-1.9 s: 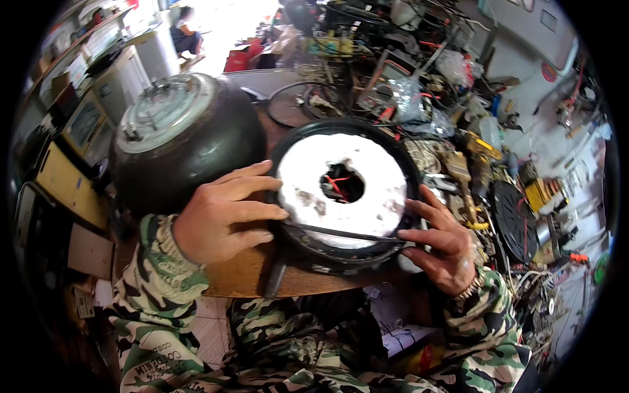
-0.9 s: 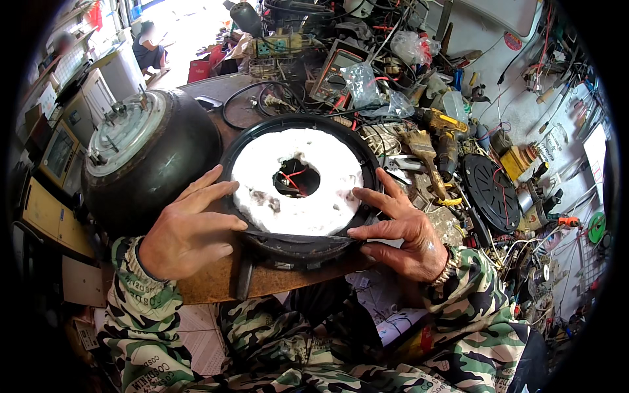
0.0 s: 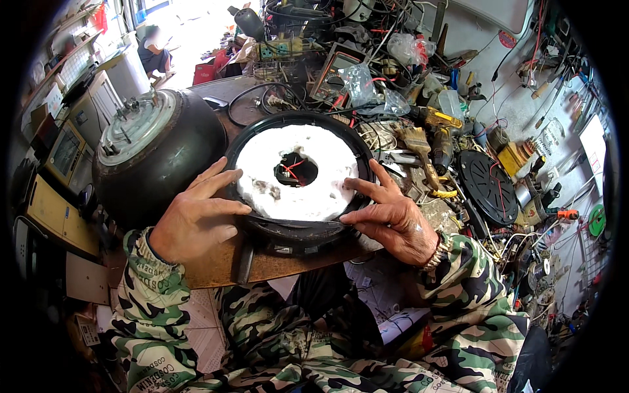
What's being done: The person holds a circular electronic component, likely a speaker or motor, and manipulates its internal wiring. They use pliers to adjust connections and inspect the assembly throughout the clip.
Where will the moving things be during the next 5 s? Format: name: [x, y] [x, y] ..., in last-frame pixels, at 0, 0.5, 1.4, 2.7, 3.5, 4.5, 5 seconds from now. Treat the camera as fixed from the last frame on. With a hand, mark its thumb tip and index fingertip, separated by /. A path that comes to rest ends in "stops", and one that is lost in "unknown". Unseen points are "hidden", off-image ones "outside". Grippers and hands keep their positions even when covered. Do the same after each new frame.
left hand: [227, 234]/[246, 212] [228, 234]/[245, 214] [231, 246]/[247, 219] [238, 244]/[247, 218] unknown
right hand: [357, 230]/[343, 224] [360, 234]/[343, 223] [362, 252]/[342, 233] [361, 234]/[346, 226] [365, 232]/[348, 224] [363, 260]/[337, 239] [362, 265]/[342, 241]

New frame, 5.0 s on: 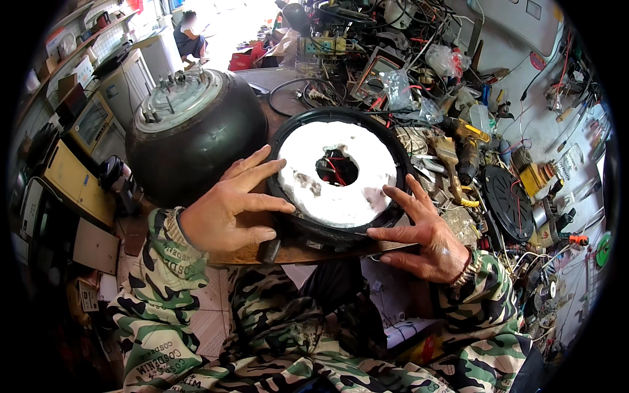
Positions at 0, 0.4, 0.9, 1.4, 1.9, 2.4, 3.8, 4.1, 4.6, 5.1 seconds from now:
left hand: [268, 239]/[289, 210] [260, 238]/[284, 212] [259, 247]/[284, 212] [272, 260]/[296, 222] [274, 255]/[302, 217] [274, 257]/[306, 221] [268, 237]/[274, 171] [275, 238]/[276, 173] [269, 245]/[301, 209] [269, 244]/[301, 206]
right hand: [386, 262]/[370, 236] [384, 264]/[365, 235] [383, 273]/[365, 237] [384, 275]/[362, 240] [384, 273]/[361, 236] [388, 275]/[362, 237] [385, 272]/[364, 222] [384, 271]/[366, 216] [384, 274]/[359, 224] [383, 262]/[385, 186]

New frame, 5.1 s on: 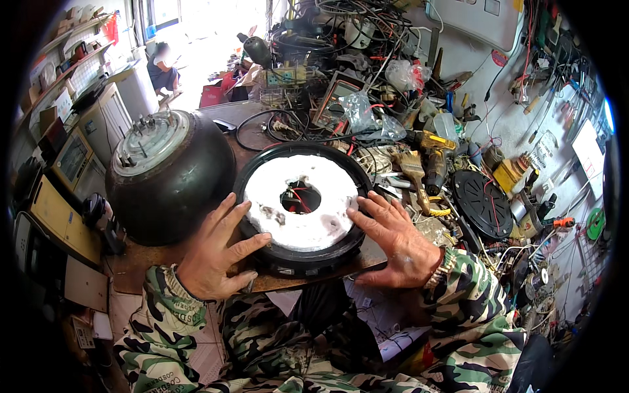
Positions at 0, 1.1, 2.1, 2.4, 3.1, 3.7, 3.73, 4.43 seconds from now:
round black cooker base with white insulation and wiring: [302, 208] [307, 208] [300, 205] [303, 193] [284, 155] [283, 117] [280, 112] [292, 120]
left hand: [248, 274]/[271, 238] [271, 293]/[247, 260] [247, 260]/[220, 208] [241, 227]/[230, 190] [222, 186]/[220, 164] [216, 159]/[219, 157] [212, 157]/[214, 158] [221, 193]/[222, 195]
right hand: [358, 281]/[350, 210] [383, 222]/[375, 198] [349, 256]/[366, 191] [352, 237]/[372, 181] [345, 174]/[356, 146] [350, 132]/[363, 136] [350, 130]/[363, 135] [375, 118]/[369, 104]

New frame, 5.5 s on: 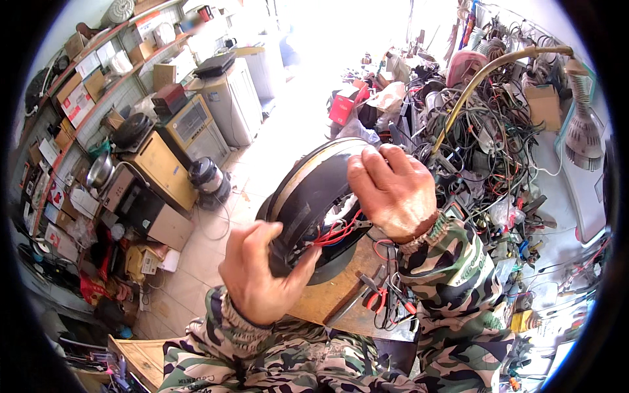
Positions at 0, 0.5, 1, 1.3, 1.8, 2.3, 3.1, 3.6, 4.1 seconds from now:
round black cooker base with white insulation and wiring: [322, 206] [294, 183] [307, 205] [302, 209] [296, 220] [295, 207] [298, 223] [289, 205] [293, 217]
left hand: [307, 251]/[276, 225] [242, 193]/[248, 163] [231, 206]/[224, 186] [241, 219]/[232, 208] [253, 237]/[242, 228] [255, 233]/[244, 222] [256, 247]/[246, 238] [253, 241]/[243, 234] [258, 255]/[247, 248]
right hand: [360, 185]/[355, 159] [344, 165]/[355, 117] [368, 226]/[368, 214] [369, 210]/[365, 200] [351, 202]/[350, 197] [349, 183]/[347, 180] unknown

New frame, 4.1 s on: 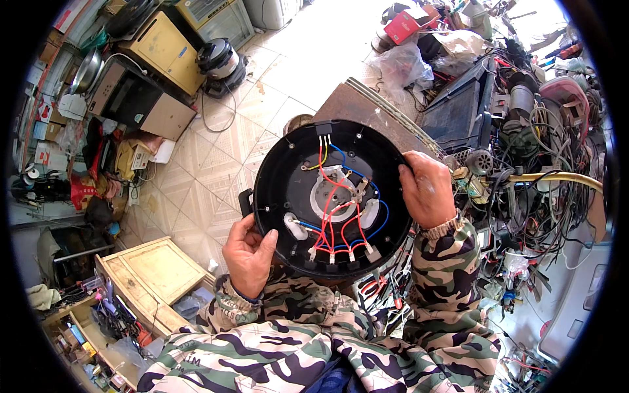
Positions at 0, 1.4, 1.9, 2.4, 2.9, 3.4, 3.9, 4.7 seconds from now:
left hand: [273, 232]/[259, 213] [270, 222]/[260, 203] [271, 223]/[261, 204] [274, 225]/[262, 205] [275, 227]/[265, 208] [267, 213]/[249, 186] [270, 200]/[267, 175] [269, 202]/[268, 178]
right hand: [403, 169]/[404, 163] [398, 182]/[398, 174] [399, 183]/[398, 175] [401, 183]/[399, 175] [402, 184]/[401, 175] [399, 186]/[403, 176] [398, 185]/[398, 183] [404, 180]/[401, 184]

